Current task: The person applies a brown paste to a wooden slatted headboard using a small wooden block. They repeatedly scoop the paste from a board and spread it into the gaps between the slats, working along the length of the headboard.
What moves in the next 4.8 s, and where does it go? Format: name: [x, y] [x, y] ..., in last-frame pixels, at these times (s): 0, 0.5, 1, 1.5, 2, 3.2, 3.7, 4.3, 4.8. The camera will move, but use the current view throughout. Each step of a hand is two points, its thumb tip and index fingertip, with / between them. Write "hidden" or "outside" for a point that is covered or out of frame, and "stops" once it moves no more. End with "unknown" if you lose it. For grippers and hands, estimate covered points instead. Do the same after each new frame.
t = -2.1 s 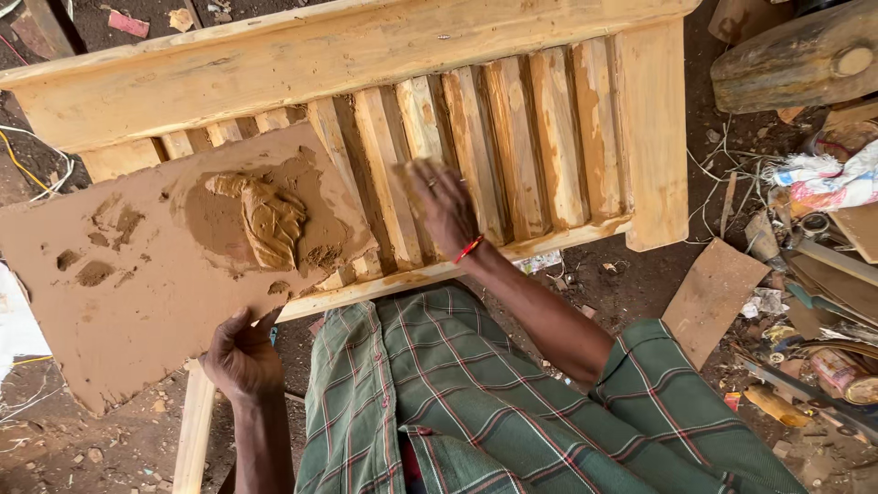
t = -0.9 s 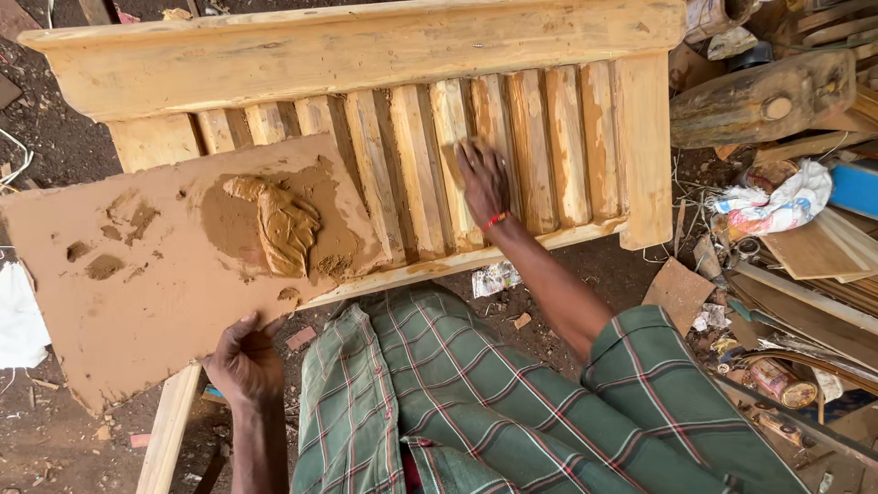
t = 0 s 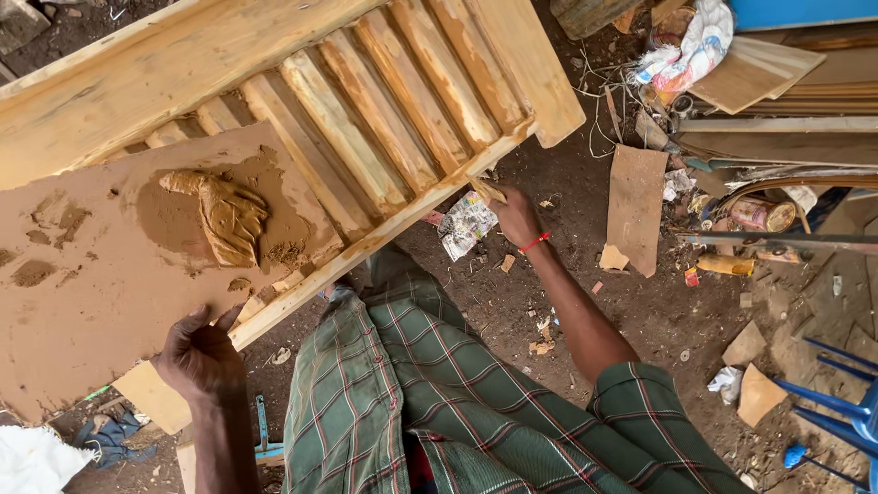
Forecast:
flat brown board with paste: [144, 261] [173, 265] [234, 255] [252, 235] [259, 228] [269, 237] [271, 236] [270, 230] [288, 204]
small flat paste-stained scraper block: [486, 191] [524, 175] [545, 140] [533, 159] [501, 160] [539, 95] [526, 143] [484, 119] [511, 108]
left hand: [193, 313]/[174, 293] [215, 320]/[194, 298] [273, 312]/[271, 303] [279, 301]/[287, 294] [286, 296]/[294, 290] [302, 294]/[309, 287] [309, 287]/[311, 279] [314, 285]/[319, 279] [333, 265]/[333, 263]
right hand: [487, 198]/[484, 186] [524, 185]/[523, 170] [549, 151]/[543, 131] [531, 168]/[521, 159] [509, 158]/[507, 154] [531, 108]/[524, 104] [536, 150]/[525, 140] [493, 119]/[484, 110] [525, 109]/[522, 101]

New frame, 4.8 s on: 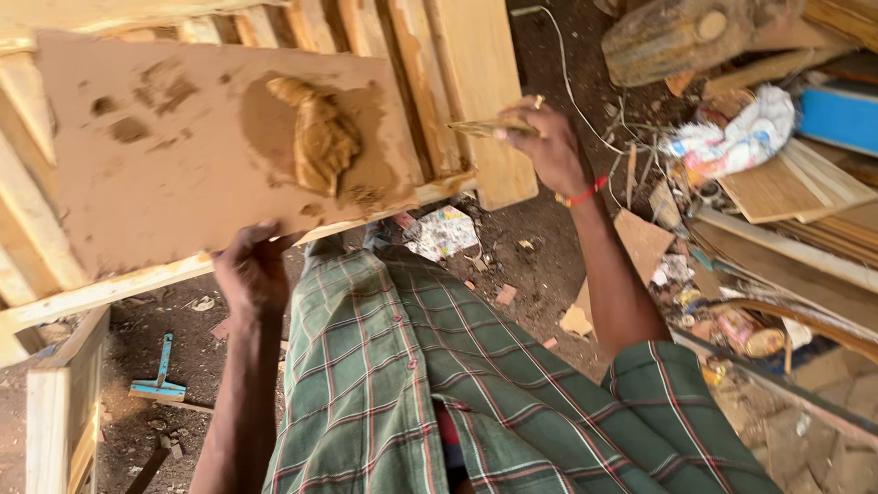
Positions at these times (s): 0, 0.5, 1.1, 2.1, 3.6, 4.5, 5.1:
flat brown board with paste: [230, 148] [236, 134] [130, 181] [177, 170] [166, 156] [150, 182] [153, 177]
small flat paste-stained scraper block: [488, 129] [500, 119] [522, 144] [492, 104] outside [448, 46] [460, 109]
left hand: [260, 224]/[260, 222] [243, 232]/[243, 236] [164, 250]/[168, 247] [210, 241]/[216, 235] [202, 229]/[205, 222] [200, 249]/[202, 244] [197, 247]/[201, 241]
right hand: [500, 134]/[500, 126] [516, 131]/[518, 113] [526, 142]/[525, 130] [490, 113]/[494, 92] outside [470, 35]/[455, 45] [481, 99]/[467, 102]

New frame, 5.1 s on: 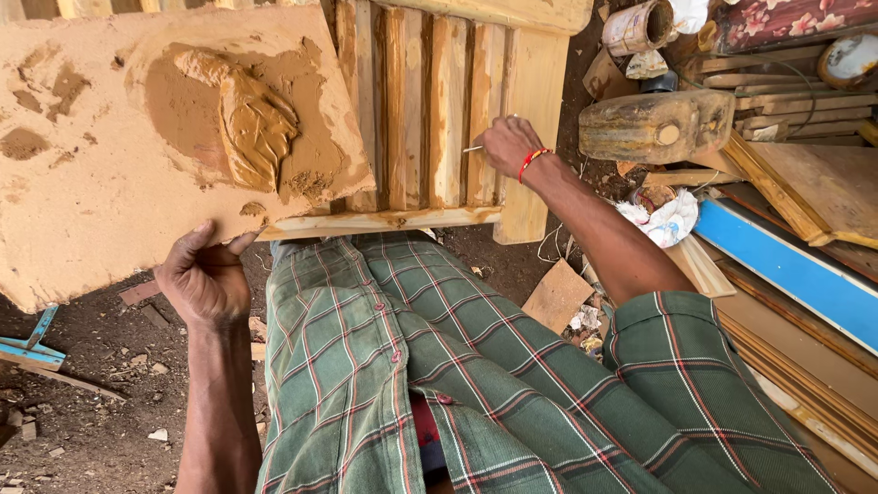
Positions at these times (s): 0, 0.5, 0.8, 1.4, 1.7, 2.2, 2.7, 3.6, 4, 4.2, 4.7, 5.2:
flat brown board with paste: [167, 144] [190, 140] [272, 119] [203, 156] [185, 204] [185, 187] [189, 188] [188, 179] [256, 147] [272, 137] [156, 181] [209, 179]
small flat paste-stained scraper block: [476, 148] [510, 158] [441, 190] [510, 63] [498, 31] [491, 72] [477, 133] [485, 152] [380, 226] [419, 240] [493, 140] [449, 203]
left hand: [195, 229]/[202, 225] [237, 215]/[237, 210] [297, 200]/[299, 205] [236, 226]/[236, 224] [229, 269]/[232, 258] [216, 260]/[225, 258] [217, 260]/[226, 257] [236, 251]/[239, 249] [293, 218]/[298, 215] [290, 209]/[297, 206] [186, 251]/[192, 247] [220, 246]/[226, 243]
right hand: [499, 146]/[483, 144] [510, 166]/[504, 154] [454, 202]/[438, 186] [503, 75]/[520, 29] [494, 36]/outside [491, 76]/[485, 42] [472, 133]/[464, 107] [476, 157]/[473, 139] [392, 235]/[366, 219] [445, 242]/[416, 231] [489, 149]/[493, 133] [448, 222]/[455, 194]

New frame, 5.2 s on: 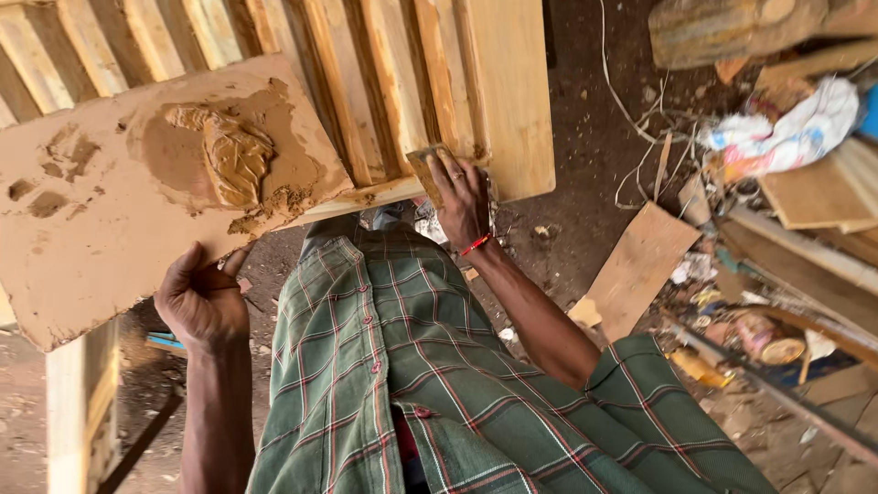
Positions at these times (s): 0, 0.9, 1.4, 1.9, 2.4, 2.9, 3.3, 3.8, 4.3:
flat brown board with paste: [158, 192] [164, 178] [162, 174] [162, 155] [155, 150] [140, 140] [140, 133] [241, 39] [115, 95]
small flat paste-stained scraper block: [432, 170] [421, 132] [418, 123] [419, 81] [422, 46] outside outside [453, 34] [513, 37]
left hand: [185, 254]/[189, 250] [189, 244]/[194, 245] [187, 241]/[190, 240] [185, 226]/[190, 225] [178, 222]/[184, 219] [170, 217]/[174, 215] [181, 209]/[177, 197] [265, 145]/[269, 142] [170, 188]/[170, 188]
right hand: [438, 191]/[434, 158] [436, 157]/[429, 125] [446, 134]/[419, 94] [448, 116]/[423, 72] [447, 77]/[423, 27] [451, 42]/outside [453, 33]/outside [449, 54]/[450, 40] [502, 50]/[505, 29]

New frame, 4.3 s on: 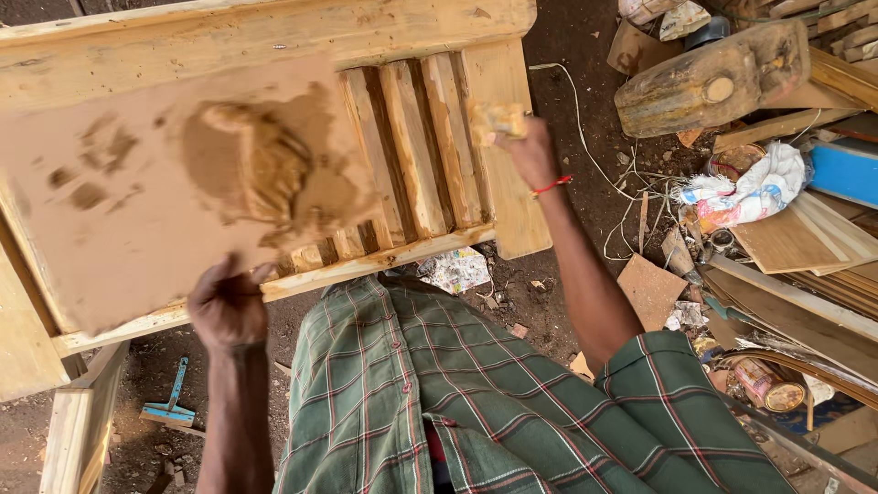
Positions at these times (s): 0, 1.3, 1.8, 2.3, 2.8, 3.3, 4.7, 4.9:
flat brown board with paste: [185, 189] [184, 242] [193, 247] [196, 260] [202, 252] [198, 253] [206, 255] [203, 258]
small flat paste-stained scraper block: [498, 123] [422, 103] [442, 172] [437, 170] [426, 169] [432, 194] [457, 190] [458, 190]
left hand: [220, 260]/[222, 260] [211, 303]/[215, 299] [212, 310]/[217, 308] [219, 321]/[224, 317] [222, 314]/[226, 312] stops
right hand: [490, 134]/[491, 118] [430, 115]/[413, 107] [441, 178]/[433, 158] [431, 188]/[426, 177] [420, 179]/[414, 172] [432, 197]/[425, 187] [458, 196]/[454, 185] [456, 201]/[459, 194]

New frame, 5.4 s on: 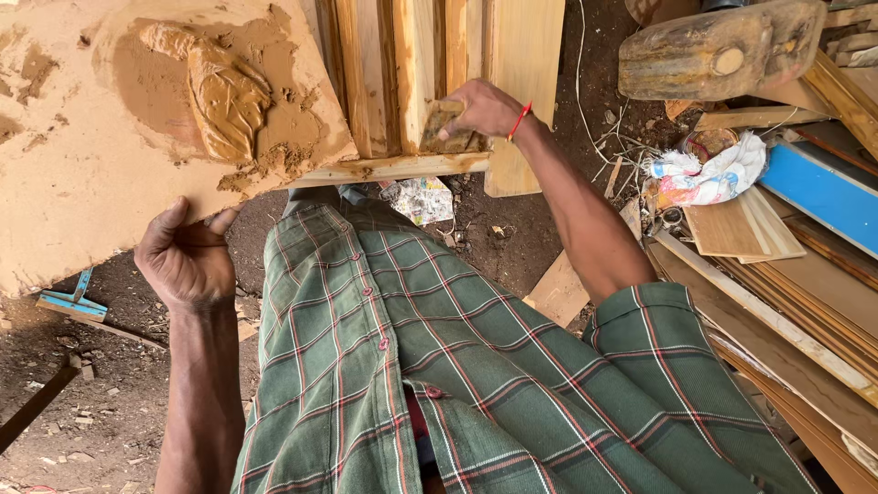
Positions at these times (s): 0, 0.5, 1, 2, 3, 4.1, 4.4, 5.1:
flat brown board with paste: [151, 126] [150, 124] [128, 130] [142, 96] [75, 116] [70, 119] [66, 117] [61, 112]
small flat paste-stained scraper block: [446, 126] [436, 129] [436, 144] [381, 196] [416, 61] [409, 102] [409, 88] [441, 47]
left hand: [170, 206]/[175, 206] [170, 210]/[176, 209] [158, 215]/[164, 215] [143, 184]/[148, 182] [99, 202]/[104, 200] [112, 207]/[115, 207] [113, 210]/[114, 209] [113, 203]/[111, 202]
right hand: [442, 135]/[436, 120] [428, 138]/[424, 126] [429, 142]/[434, 131] [382, 191]/[372, 183] [415, 66]/[412, 39] [398, 107]/[422, 77] [399, 94]/[420, 64] [434, 44]/[459, 11]

